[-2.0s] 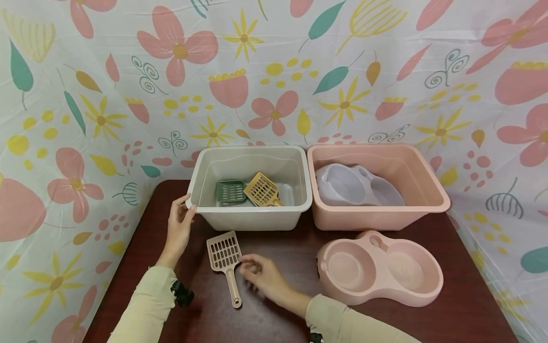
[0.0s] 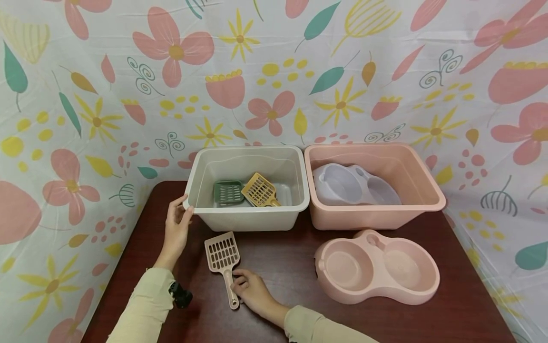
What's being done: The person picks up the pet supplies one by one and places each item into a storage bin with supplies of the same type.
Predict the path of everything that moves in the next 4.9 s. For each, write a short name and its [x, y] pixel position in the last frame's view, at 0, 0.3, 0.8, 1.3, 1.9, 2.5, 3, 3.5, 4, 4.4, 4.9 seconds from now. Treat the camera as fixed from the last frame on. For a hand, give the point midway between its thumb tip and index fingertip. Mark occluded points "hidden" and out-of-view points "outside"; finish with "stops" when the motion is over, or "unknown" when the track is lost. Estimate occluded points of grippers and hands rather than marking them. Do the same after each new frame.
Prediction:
light pink litter scoop: [223, 259] [223, 259] [224, 259] [225, 259] [225, 265] [227, 268] [231, 267] [234, 263] [238, 257] [241, 251] [246, 244]
right hand: [240, 280] [238, 281] [238, 283] [240, 285] [242, 291] [246, 296] [251, 296] [255, 294] [259, 289] [263, 285] [266, 277]

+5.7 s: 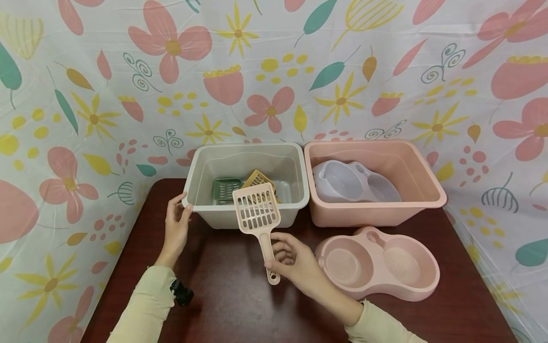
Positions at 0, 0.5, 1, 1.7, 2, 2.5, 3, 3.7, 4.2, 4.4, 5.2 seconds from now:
light pink litter scoop: [259, 218] [267, 202] [276, 187] [276, 172] [277, 168] [276, 164] [279, 163] [279, 164] [246, 203] stops
right hand: [275, 250] [281, 232] [285, 215] [285, 197] [285, 192] [284, 186] [285, 182] [285, 182] [285, 182] [286, 179] [293, 181]

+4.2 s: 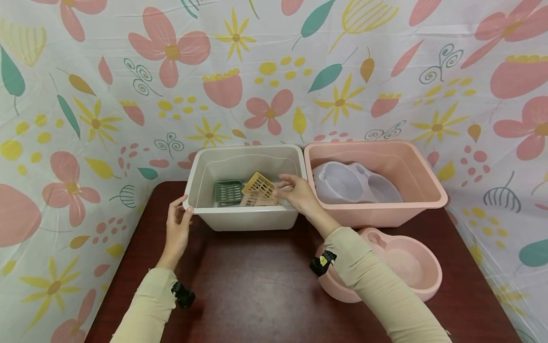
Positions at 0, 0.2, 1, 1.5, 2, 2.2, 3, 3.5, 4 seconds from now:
right hand: [285, 184] [286, 181] [293, 182] [297, 187] [306, 192] [311, 195] [334, 199] [345, 200] [357, 199]

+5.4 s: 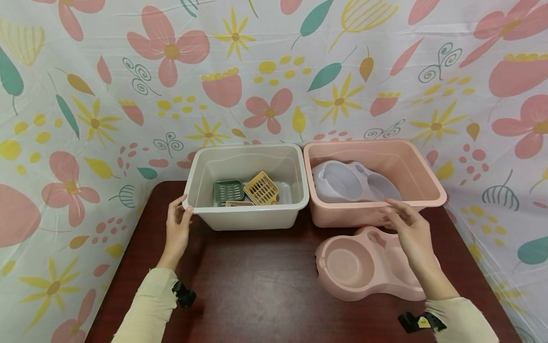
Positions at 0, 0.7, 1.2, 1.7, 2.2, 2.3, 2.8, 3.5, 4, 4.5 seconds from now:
right hand: [392, 203] [413, 204] [433, 205] [448, 203] [456, 200] [458, 200] [460, 196] [452, 192] [447, 190] [446, 190]

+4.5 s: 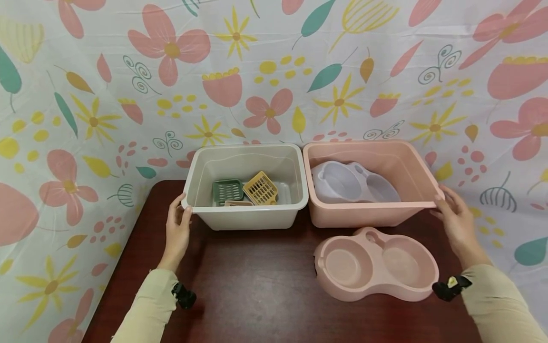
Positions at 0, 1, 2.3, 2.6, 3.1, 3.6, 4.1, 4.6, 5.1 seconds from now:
left hand: [195, 200] [192, 214] [259, 241] [275, 244] [295, 253] [310, 258] [320, 261] [329, 255] [333, 253]

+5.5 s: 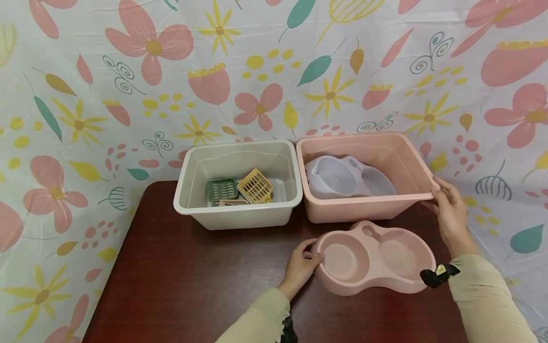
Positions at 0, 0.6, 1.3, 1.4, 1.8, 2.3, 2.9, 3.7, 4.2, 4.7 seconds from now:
pink double pet bowl: [374, 259] [370, 260] [353, 268] [352, 266] [345, 265] [341, 262] [337, 259] [325, 236] [325, 218] [327, 200]
left hand: [330, 247] [324, 246] [307, 244] [305, 244] [296, 241] [284, 239] [275, 234] [263, 215] [264, 197] [269, 179]

